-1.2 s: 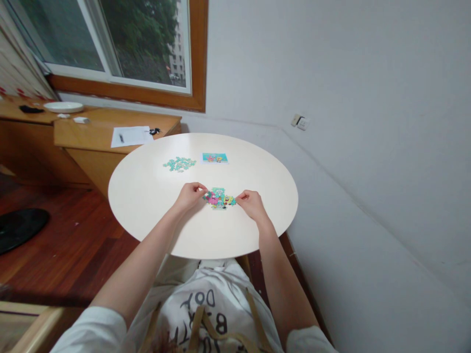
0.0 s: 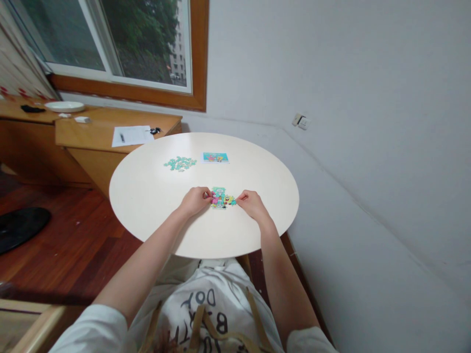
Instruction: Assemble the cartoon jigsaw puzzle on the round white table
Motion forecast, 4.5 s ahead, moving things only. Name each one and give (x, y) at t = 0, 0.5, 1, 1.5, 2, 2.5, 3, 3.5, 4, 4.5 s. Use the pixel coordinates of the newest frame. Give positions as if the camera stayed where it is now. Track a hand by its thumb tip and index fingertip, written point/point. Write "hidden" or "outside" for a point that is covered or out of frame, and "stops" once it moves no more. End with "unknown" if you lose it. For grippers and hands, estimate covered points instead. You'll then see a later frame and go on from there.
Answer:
left hand: (212, 199)/(212, 200) (212, 199)/(212, 200) (210, 196)/(210, 198) (196, 181)/(189, 183) (191, 183)/(185, 182) (188, 182)/(193, 178) (196, 188)/(200, 178) (194, 187)/(195, 180) (201, 177)/(203, 182) (203, 175)/(207, 181)
right hand: (238, 201)/(238, 203) (238, 202)/(238, 203) (240, 196)/(243, 198) (233, 198)/(235, 193) (226, 206)/(227, 196) (231, 197)/(230, 193) (237, 191)/(233, 193) (218, 179)/(214, 181) (200, 194)/(199, 193) (202, 196)/(201, 194)

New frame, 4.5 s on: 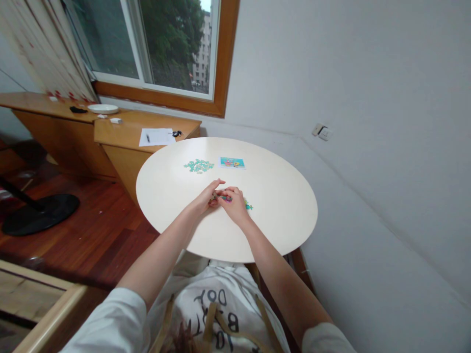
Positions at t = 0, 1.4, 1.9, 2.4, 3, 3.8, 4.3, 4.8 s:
small teal puzzle piece: hidden (221, 190) (202, 177) (192, 176) stops
multicolored cartoon puzzle piece: hidden hidden hidden hidden (219, 192) (229, 187) stops
left hand: (222, 178)/(225, 184) (223, 186)/(218, 192) (203, 177)/(200, 180) (192, 169)/(189, 169) (209, 176)/(223, 178) (216, 187)/(218, 180) (219, 184)/(212, 186) (214, 183)/(211, 185)
right hand: (219, 198)/(218, 197) (228, 191)/(226, 191) (227, 191)/(226, 192) (227, 191)/(226, 192) (217, 197)/(217, 189) (227, 188)/(226, 192) stops

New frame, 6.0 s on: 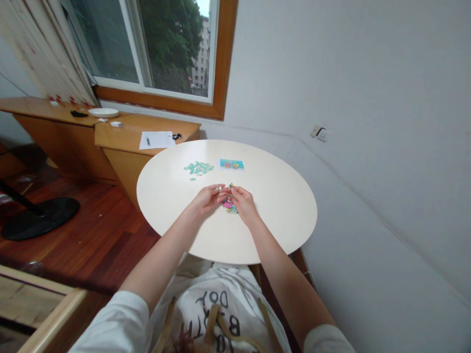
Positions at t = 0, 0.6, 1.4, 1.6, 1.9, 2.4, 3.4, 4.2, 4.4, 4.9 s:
left hand: (221, 192)/(224, 186) (224, 190)/(223, 190) (228, 191)/(227, 195) (228, 192)/(229, 195) stops

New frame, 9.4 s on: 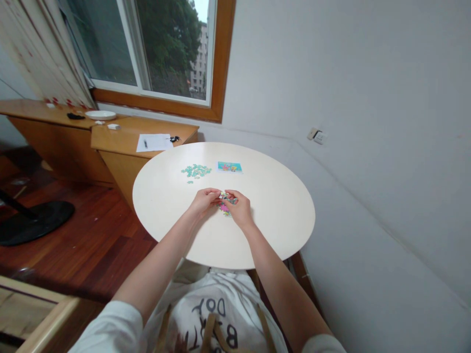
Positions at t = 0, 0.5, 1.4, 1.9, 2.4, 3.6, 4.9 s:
multicolored cartoon puzzle piece: (224, 193) (224, 194) (224, 194) (224, 194) (224, 194) (224, 195) (236, 189)
right hand: (223, 200)/(224, 193) (224, 200)/(224, 193) (223, 201)/(224, 193) (224, 201)/(224, 193) (224, 201)/(224, 193) (224, 201)/(224, 193) (230, 192)/(235, 186)

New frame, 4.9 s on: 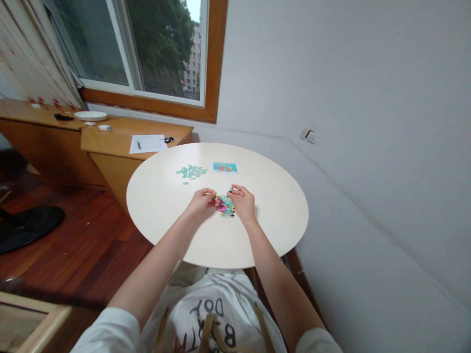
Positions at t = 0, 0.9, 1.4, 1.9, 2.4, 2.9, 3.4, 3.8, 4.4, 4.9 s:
multicolored cartoon puzzle piece: (231, 189) (240, 210) (239, 212) (240, 213) (239, 212) (239, 212) (239, 212) (244, 207) stops
right hand: (225, 192)/(231, 187) (235, 214)/(236, 207) (234, 217)/(234, 209) (234, 218)/(233, 210) (236, 213)/(235, 211) (238, 214)/(235, 211) (236, 215)/(235, 214) (242, 210)/(236, 210) (245, 210)/(236, 213) (245, 210)/(237, 211)

